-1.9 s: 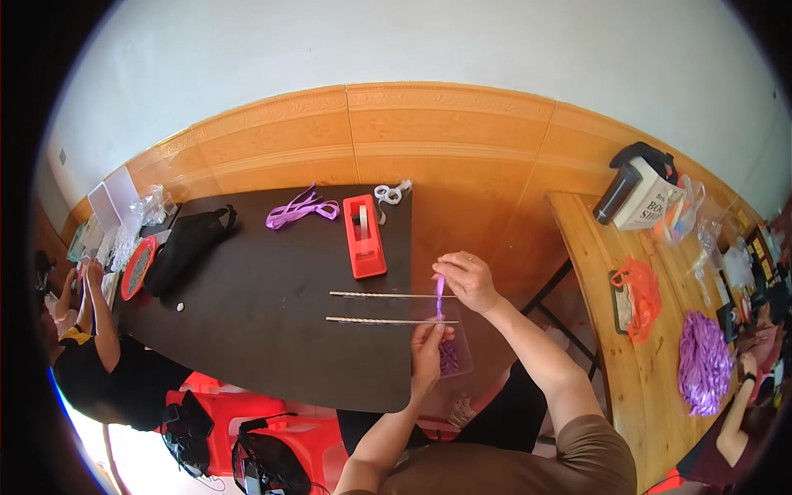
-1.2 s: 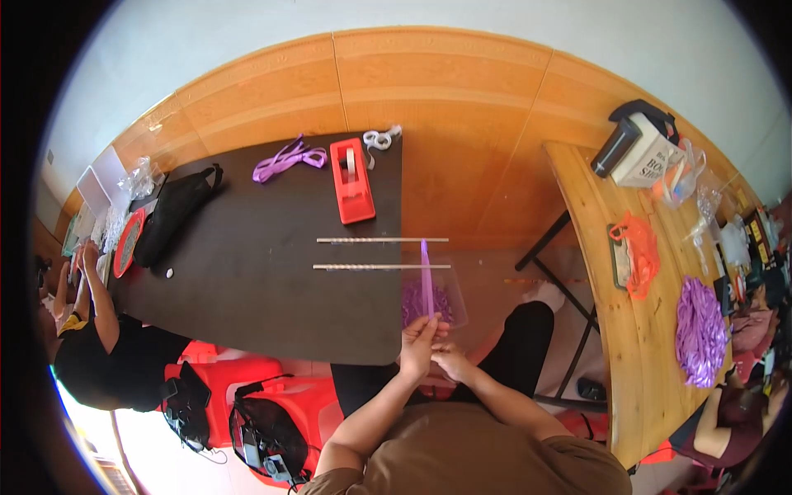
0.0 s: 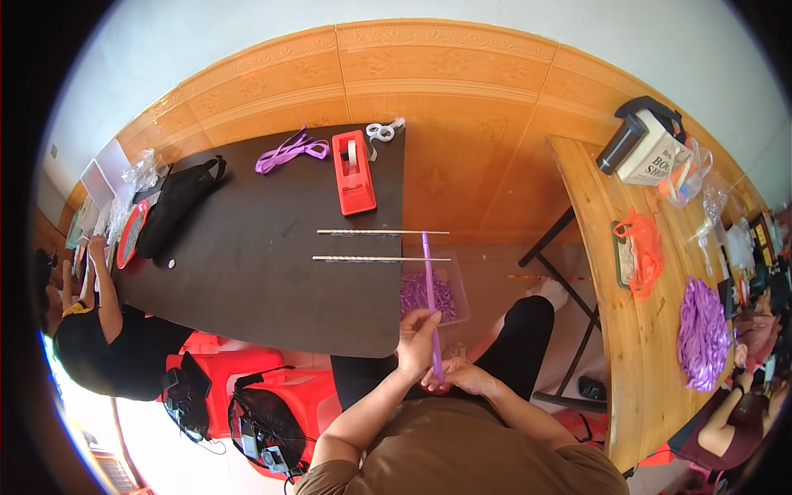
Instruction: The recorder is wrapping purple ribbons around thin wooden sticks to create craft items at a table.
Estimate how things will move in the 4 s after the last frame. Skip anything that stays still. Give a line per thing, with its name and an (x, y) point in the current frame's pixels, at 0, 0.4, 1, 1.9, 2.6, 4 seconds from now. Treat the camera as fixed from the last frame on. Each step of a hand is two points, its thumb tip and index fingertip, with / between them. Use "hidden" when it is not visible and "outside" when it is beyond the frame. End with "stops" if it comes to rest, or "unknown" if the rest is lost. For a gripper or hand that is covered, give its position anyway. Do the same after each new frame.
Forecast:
purple ribbon: (431, 297) (430, 304) (427, 296) (424, 285) (428, 297) (423, 255)
left hand: (438, 316)/(436, 316) (433, 315)/(430, 305) (429, 316)/(438, 310) (426, 324)/(437, 319) (431, 349)/(446, 326) (425, 264)/(430, 260)
right hand: (433, 382)/(426, 381) (433, 397)/(422, 394) (425, 379)/(420, 377) (435, 300)/(430, 288) (426, 293)/(425, 281) (432, 275)/(433, 283)

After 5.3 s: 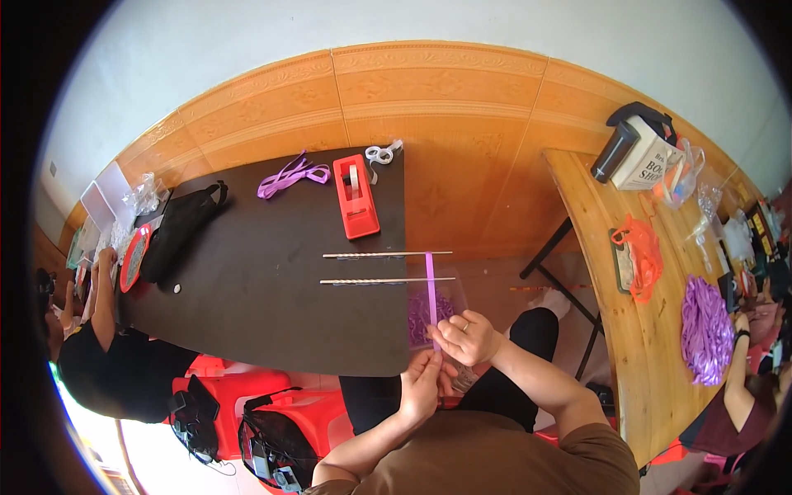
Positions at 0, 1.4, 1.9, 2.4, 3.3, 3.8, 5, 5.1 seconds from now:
purple ribbon: (432, 301) (428, 254) (429, 274) (426, 272) (428, 272) (428, 270) (433, 278) (433, 278)
left hand: (436, 354)/(448, 361) (432, 276)/(431, 266) (427, 272)/(424, 259) (427, 281)/(432, 271) (411, 287)/(429, 290) (397, 280)/(434, 278) (404, 277)/(443, 277) (405, 277)/(445, 276)
right hand: (443, 335)/(438, 329) (419, 232)/(428, 238) (431, 268)/(430, 270) (439, 293)/(431, 288) (431, 292)/(426, 296) (466, 286)/(459, 290) (359, 197)/(359, 200) (361, 215)/(361, 218)

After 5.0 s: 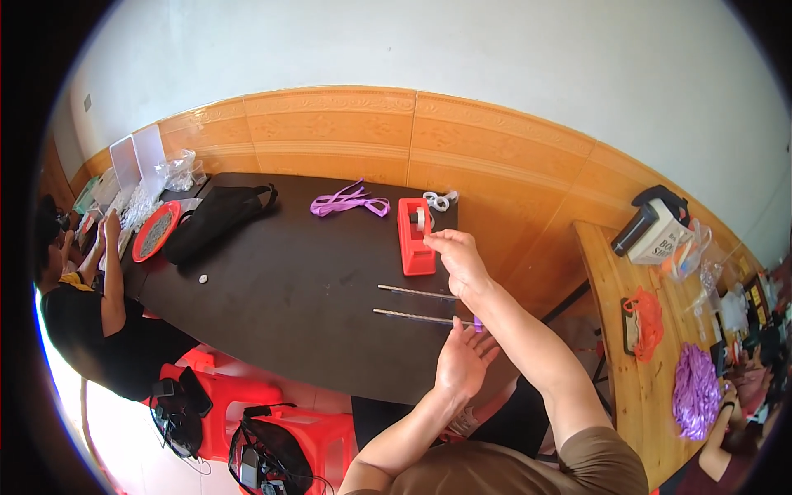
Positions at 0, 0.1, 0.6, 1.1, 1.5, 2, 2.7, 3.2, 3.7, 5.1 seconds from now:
right hand: (426, 239)/(426, 242) (425, 256)/(424, 258) (434, 271)/(438, 276) (483, 311)/(487, 319) (476, 311)/(483, 317) (471, 314)/(483, 315) (484, 302)/(488, 323) (485, 322)/(476, 316) (489, 321)/(479, 312) (488, 308)/(465, 300)

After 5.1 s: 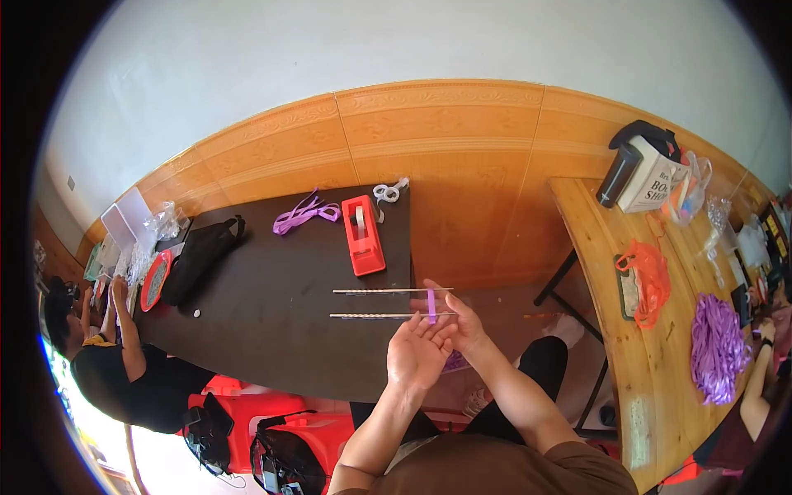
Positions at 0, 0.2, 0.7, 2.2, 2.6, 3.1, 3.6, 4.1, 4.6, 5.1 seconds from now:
right hand: (448, 293)/(427, 288) (460, 283)/(424, 283) (469, 284)/(424, 278) (436, 308)/(429, 307) (429, 307)/(428, 308) (428, 308)/(426, 304) (428, 301)/(423, 305) (467, 297)/(463, 293) (430, 300)/(432, 300) (425, 302)/(433, 300)

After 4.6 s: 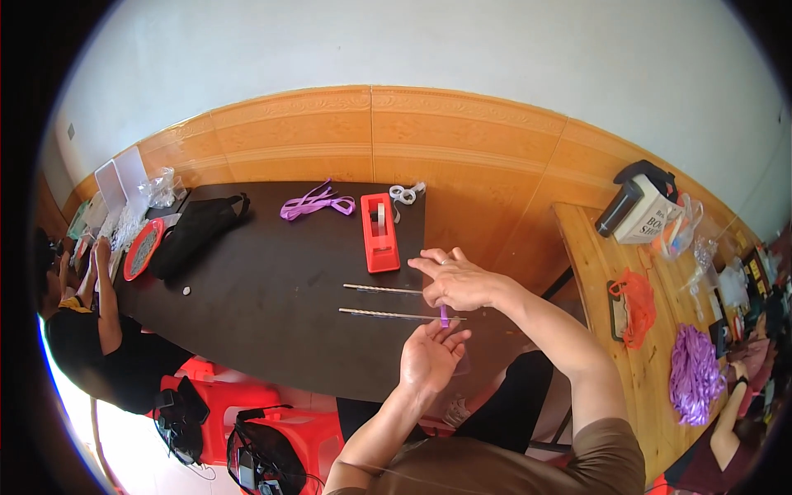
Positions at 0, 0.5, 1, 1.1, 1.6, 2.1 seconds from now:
right hand: (440, 304)/(442, 304) (434, 305)/(442, 305) (436, 304)/(445, 304) (438, 305)/(446, 306) (453, 314)/(449, 312) (442, 308)/(431, 306)

